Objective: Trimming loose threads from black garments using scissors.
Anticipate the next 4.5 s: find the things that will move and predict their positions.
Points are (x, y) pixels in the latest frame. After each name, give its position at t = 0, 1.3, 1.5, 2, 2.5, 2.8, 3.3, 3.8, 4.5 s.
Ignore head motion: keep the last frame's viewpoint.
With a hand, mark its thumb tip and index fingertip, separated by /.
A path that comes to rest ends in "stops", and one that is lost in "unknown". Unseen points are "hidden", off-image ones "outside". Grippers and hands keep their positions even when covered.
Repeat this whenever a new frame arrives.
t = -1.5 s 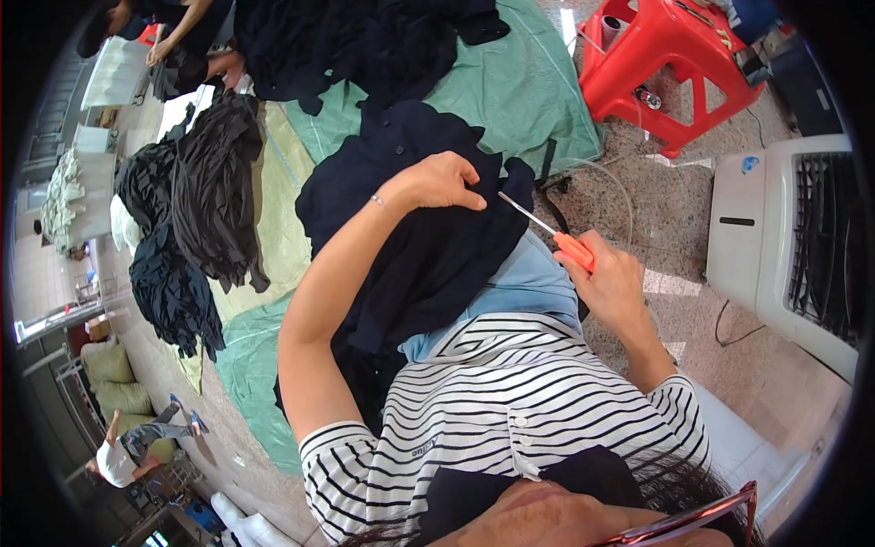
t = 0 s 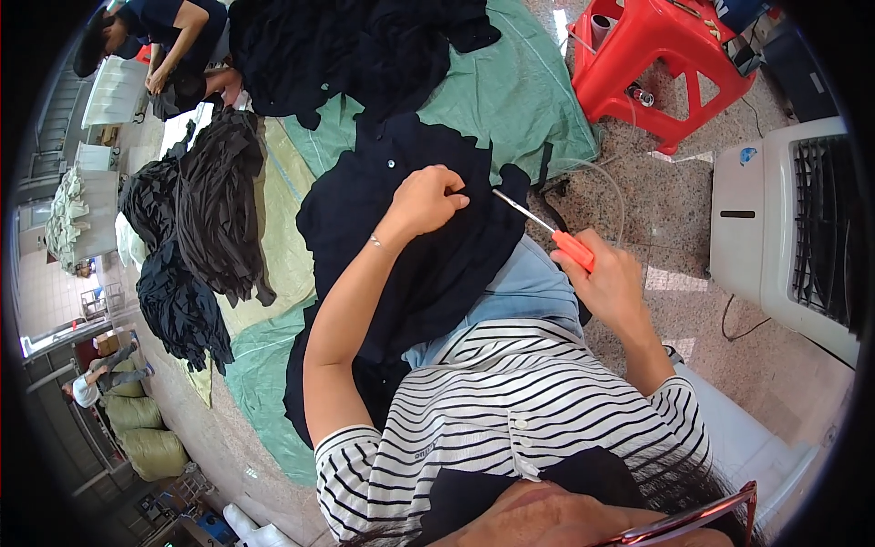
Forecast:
orange-handled thread scissors: (556, 235) (599, 197) (601, 187) (620, 179) (547, 123) (561, 140) (554, 152) (552, 49) (539, 128)
black buttoned garment: (414, 246) (406, 235) (372, 237) (266, 330) (234, 494) (331, 388) (294, 392) stops
black buttoned garment: hidden hidden hidden (458, 274) (458, 274) (458, 274) (494, 251) (407, 247) (409, 213)
left hand: (464, 204)/(458, 193) (426, 135)/(423, 131) (488, 202)/(474, 154) (188, 382)/(186, 365) (181, 535)/(181, 539) (266, 411)/(262, 410) (475, 323)/(436, 274) (331, 354)/(293, 336) (388, 342)/(380, 337)
right hand: (556, 254)/(577, 248) (590, 213)/(606, 217) (592, 205)/(607, 207) (611, 190)/(616, 178) (546, 143)/(559, 130) (554, 162)/(565, 148) (533, 157)/(544, 170) (528, 91)/(532, 58) (537, 157)/(539, 123)

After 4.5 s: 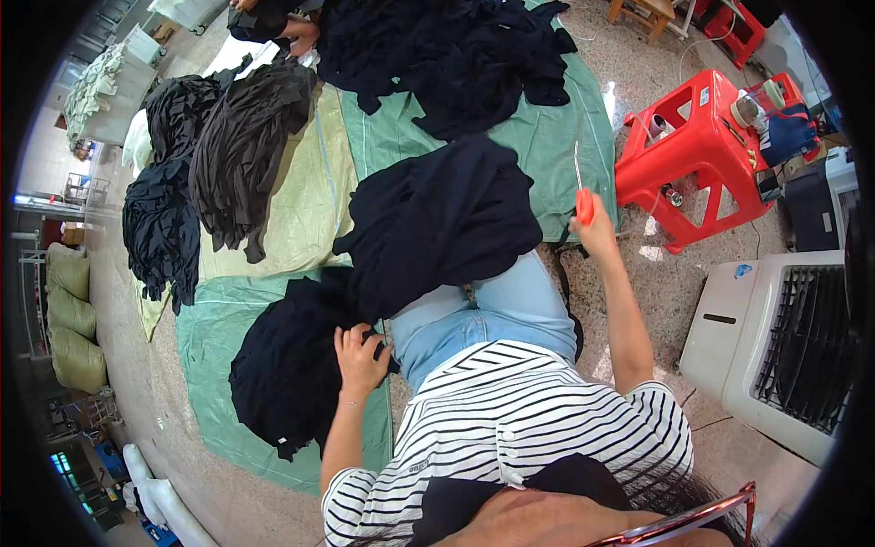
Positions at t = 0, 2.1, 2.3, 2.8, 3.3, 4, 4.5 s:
orange-handled thread scissors: (582, 193) (513, 274) (528, 259) (521, 247) (526, 228) (522, 285) (547, 273)
black buttoned garment: (437, 226) (458, 222) (456, 220) (454, 224) (457, 223) (449, 236) (451, 238)
left hand: (380, 340)/(374, 333) (441, 226)/(435, 217) (454, 195)/(457, 187) (453, 193)/(450, 183) (457, 190)/(453, 180) (478, 213)/(466, 215) (481, 212)/(473, 212)
right hand: (572, 217)/(583, 189) (513, 294)/(539, 288) (525, 280)/(548, 274) (519, 266)/(542, 260) (521, 249)/(548, 251) (523, 307)/(548, 303) (546, 291)/(566, 288)

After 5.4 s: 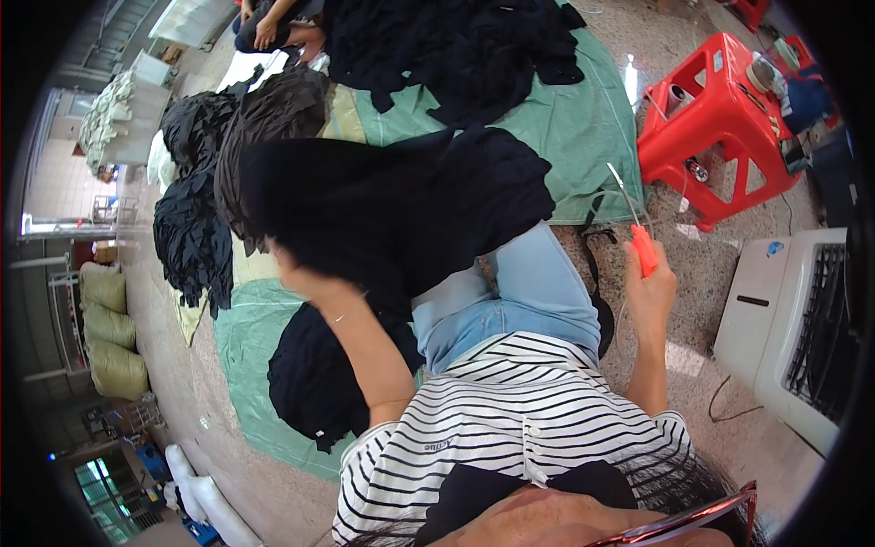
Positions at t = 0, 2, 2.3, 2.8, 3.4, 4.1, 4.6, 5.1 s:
orange-handled thread scissors: (638, 230) (550, 140) (606, 59) outside (583, 229) (533, 273) (526, 272) (531, 266)
black buttoned garment: (369, 212) (305, 349) stops
black buttoned garment: hidden (499, 227) (458, 208) (338, 135) (456, 211) stops
left hand: (277, 232)/(288, 198) (462, 321)/(455, 296) (365, 303)/(350, 283) (217, 287)/(202, 264) (463, 240)/(467, 229) (461, 228)/(460, 221) (455, 229)/(455, 220) (465, 225)/(462, 216)
right hand: (630, 244)/(639, 246) (535, 154)/(544, 154) (579, 96)/(584, 69) (570, 27)/outside (581, 259)/(599, 210) (537, 296)/(550, 267) (528, 294)/(552, 284) (531, 286)/(558, 279)

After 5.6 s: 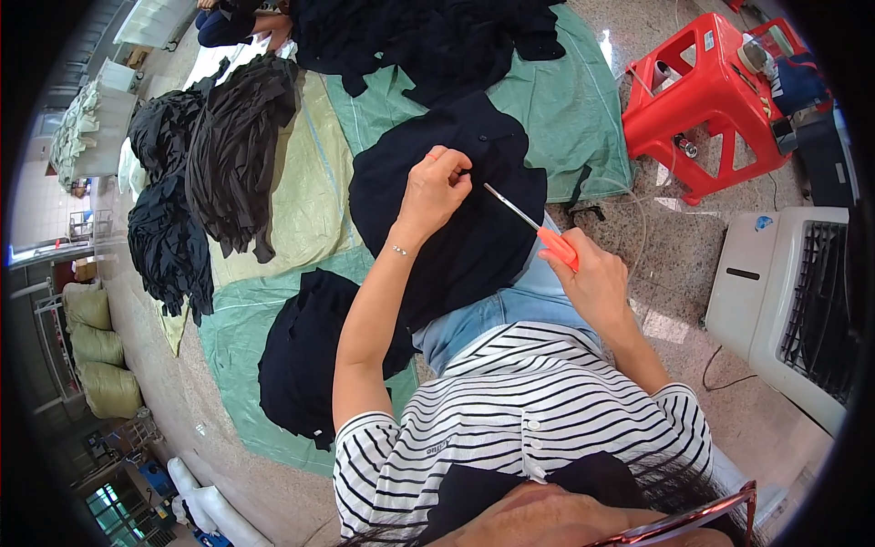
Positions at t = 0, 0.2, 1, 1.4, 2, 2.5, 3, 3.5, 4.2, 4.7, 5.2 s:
orange-handled thread scissors: (541, 232) (538, 231) (570, 203) (559, 249) (531, 265) (566, 254) (640, 212) (618, 189) (589, 163) (538, 123) (501, 105)
black buttoned garment: (451, 212) (451, 212) (451, 212) (450, 226) (448, 220) (454, 224) (347, 189) (252, 345) (307, 352) stops
black buttoned garment: (462, 142) (462, 142) (462, 142) (462, 142) (462, 142) (462, 142) (462, 142) (462, 142) (462, 142) (436, 186) (437, 190)
left hand: (466, 176)/(467, 163) (465, 172)/(462, 163) (436, 136)/(430, 127) (478, 197)/(466, 191) (476, 193)/(467, 197) (494, 192)/(488, 191) (276, 223)/(305, 178) (193, 352)/(192, 335) (294, 311)/(270, 300) (383, 237)/(371, 215) (397, 229)/(384, 213)
right hand: (542, 255)/(569, 248) (539, 252)/(568, 250) (562, 226)/(583, 222) (560, 267)/(582, 260) (536, 285)/(560, 278) (567, 273)/(591, 270) (631, 229)/(638, 231) (612, 205)/(620, 201) (579, 177)/(591, 167) (525, 115)/(531, 134) (488, 113)/(508, 118)

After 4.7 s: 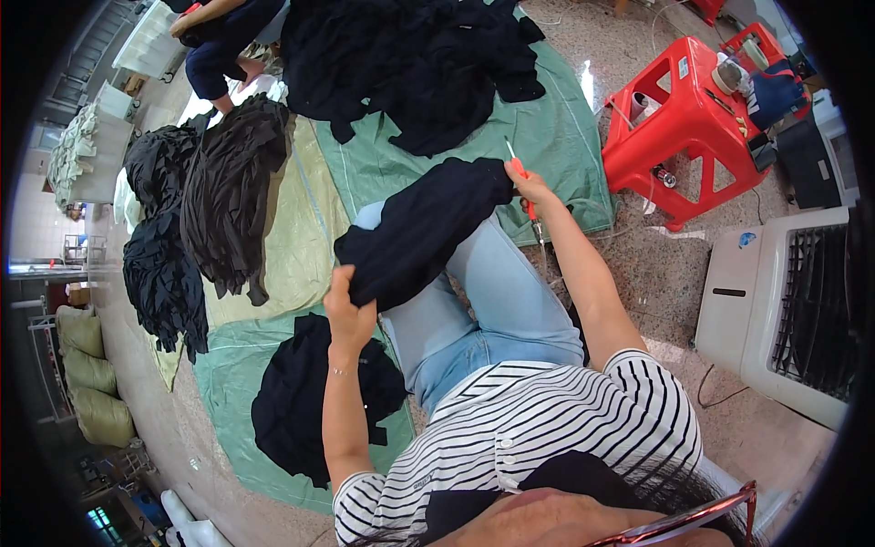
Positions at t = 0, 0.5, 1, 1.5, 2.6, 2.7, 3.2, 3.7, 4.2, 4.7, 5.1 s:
orange-handled thread scissors: (518, 167) (482, 152) outside outside (529, 284) (530, 283) (525, 282) (535, 260) (537, 227) (566, 267) (533, 305)
black buttoned garment: (424, 230) (425, 233) (446, 182) (373, 160) (443, 270) (442, 271) (443, 271) (437, 274) stops
left hand: (371, 289)/(360, 268) (385, 279)/(372, 265) (411, 273)/(366, 229) (231, 315)/(213, 299) (465, 246)/(461, 238) (462, 246)/(459, 238) (456, 237)/(457, 229) (461, 206)/(464, 201) (471, 202)/(465, 190) (475, 255)/(469, 244) (484, 236)/(475, 233)
right hand: (505, 161)/(512, 178) (469, 161)/(490, 164) (501, 43)/(505, 9) (586, 35)/outside (531, 310)/(545, 276) (531, 308)/(546, 281) (528, 305)/(550, 296) (537, 279)/(558, 272) (536, 246)/(558, 246) (567, 284)/(582, 277) (538, 325)/(559, 318)

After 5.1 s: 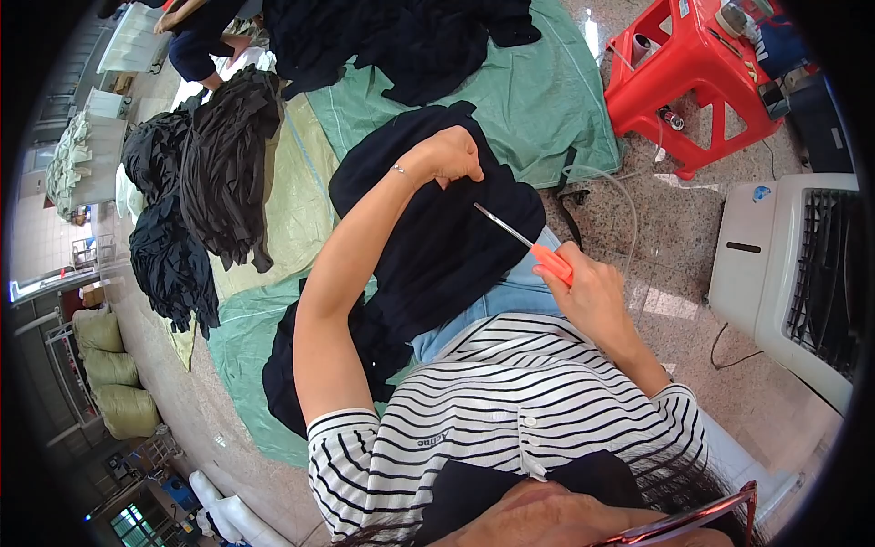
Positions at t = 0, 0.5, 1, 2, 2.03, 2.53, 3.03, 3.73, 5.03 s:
orange-handled thread scissors: (536, 250) (573, 231) (566, 226) (600, 257) stops
black buttoned garment: (437, 226) (439, 224) (441, 220) (437, 212) (437, 212) (404, 230) (395, 229) (401, 221) (427, 224)
left hand: (480, 178)/(470, 176) (498, 185)/(494, 177) (492, 173)/(494, 168) (428, 199)/(426, 194) (427, 199)/(425, 194) (452, 187)/(431, 188) (450, 169)/(457, 175) (434, 169)/(428, 178) (479, 273)/(484, 273)
right hand: (540, 270)/(563, 263) (573, 251)/(591, 244) (568, 243)/(592, 244) (542, 152)/(533, 117) (524, 134)/(509, 96) (447, 78)/(416, 78) (502, 46)/(480, 26) (452, 210)/(449, 193) (481, 270)/(476, 263)

